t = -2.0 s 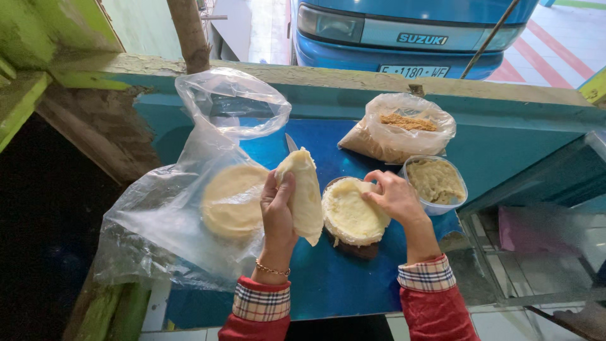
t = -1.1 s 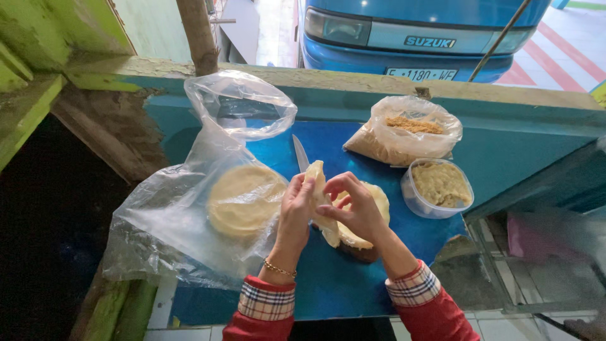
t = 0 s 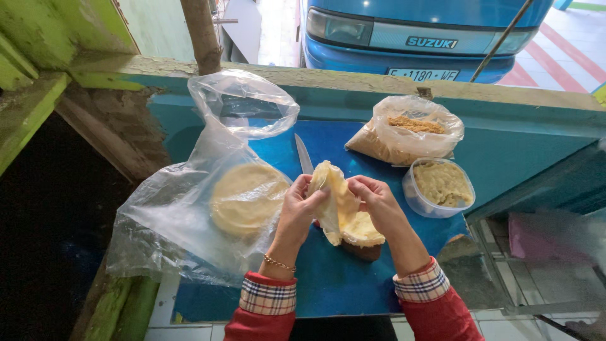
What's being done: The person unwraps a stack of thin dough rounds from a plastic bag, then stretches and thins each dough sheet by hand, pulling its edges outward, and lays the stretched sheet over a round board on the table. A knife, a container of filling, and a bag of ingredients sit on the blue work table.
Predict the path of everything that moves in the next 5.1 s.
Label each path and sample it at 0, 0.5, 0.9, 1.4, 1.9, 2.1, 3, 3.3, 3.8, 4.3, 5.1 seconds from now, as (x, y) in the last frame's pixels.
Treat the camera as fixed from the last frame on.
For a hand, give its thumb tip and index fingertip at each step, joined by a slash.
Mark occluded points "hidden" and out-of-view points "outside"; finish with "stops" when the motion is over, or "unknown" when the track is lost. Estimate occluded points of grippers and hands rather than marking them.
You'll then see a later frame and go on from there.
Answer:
stack of thin dough rounds: (330, 201) (332, 206) (332, 214) (334, 206) (331, 203) (329, 208) (334, 192) (335, 199) (334, 190) (301, 176) (310, 186)
left hand: (326, 188)/(325, 182) (333, 197)/(333, 188) (336, 193)/(332, 199) (329, 193)/(327, 194) (323, 187)/(325, 182) (325, 187)/(324, 183) (319, 181)/(321, 173) (327, 184)/(320, 180) (320, 183)/(314, 183) (279, 173)/(273, 174) (294, 174)/(288, 173)
right hand: (354, 182)/(344, 186) (355, 178)/(348, 185) (345, 192)/(338, 193) (352, 182)/(344, 185) (347, 184)/(349, 188) (342, 191)/(345, 192) (351, 178)/(353, 176) (349, 178)/(352, 180) (356, 175)/(359, 175) (386, 165)/(389, 165) (382, 168)/(372, 152)

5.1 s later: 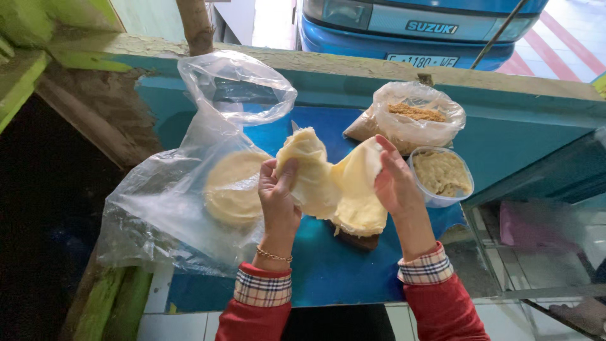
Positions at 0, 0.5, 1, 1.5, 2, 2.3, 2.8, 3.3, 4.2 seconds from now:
stack of thin dough rounds: (307, 173) (310, 180) (313, 206) (309, 204) (314, 207) (315, 209) (305, 199) stops
thin pale dough sheet: (358, 172) (354, 177) (362, 203) (365, 200) (373, 197) (392, 196) (380, 205) (358, 201) (358, 200)
left hand: (289, 161)/(284, 161) (293, 163)/(290, 161) (303, 182)/(297, 177) (346, 203)/(340, 201) (316, 207)/(311, 209) (299, 204)/(298, 199) (330, 217)/(331, 211) (322, 218)/(323, 213) (330, 221)/(340, 206)
right hand: (380, 156)/(370, 139) (366, 160)/(369, 139) (365, 181)/(360, 171) (375, 175)/(367, 164) (393, 168)/(387, 158) (402, 170)/(396, 158) (382, 174)/(375, 165) (365, 176)/(357, 169) (367, 175)/(360, 168)

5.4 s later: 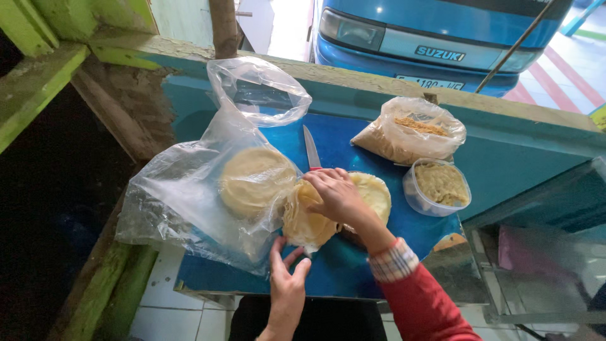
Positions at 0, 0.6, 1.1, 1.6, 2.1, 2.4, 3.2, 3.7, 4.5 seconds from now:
stack of thin dough rounds: (309, 216) (317, 225) (332, 212) (336, 221) (334, 222) (331, 219) (304, 199) stops
thin pale dough sheet: hidden hidden hidden (360, 205) (355, 210) (372, 212) (366, 206) stops
left hand: (307, 260)/(284, 236) (318, 249)/(292, 226) (308, 193)/(329, 187) (322, 210)/(331, 195) (323, 206)/(334, 201) (316, 205)/(328, 198) (281, 199)/(290, 188) stops
right hand: (311, 209)/(306, 178) (330, 221)/(328, 200) (337, 208)/(345, 190) (388, 184)/(376, 184) (343, 212)/(351, 195) (386, 194)/(381, 196) (368, 177)/(364, 180) (364, 177)/(365, 175) (394, 214)/(391, 210)

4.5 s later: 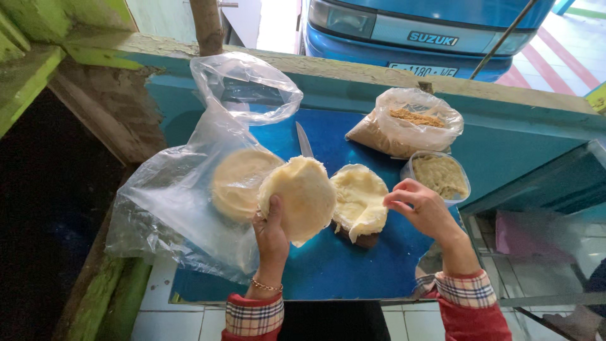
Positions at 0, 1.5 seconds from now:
right hand: (391, 206)/(388, 203) (369, 212)/(362, 205)

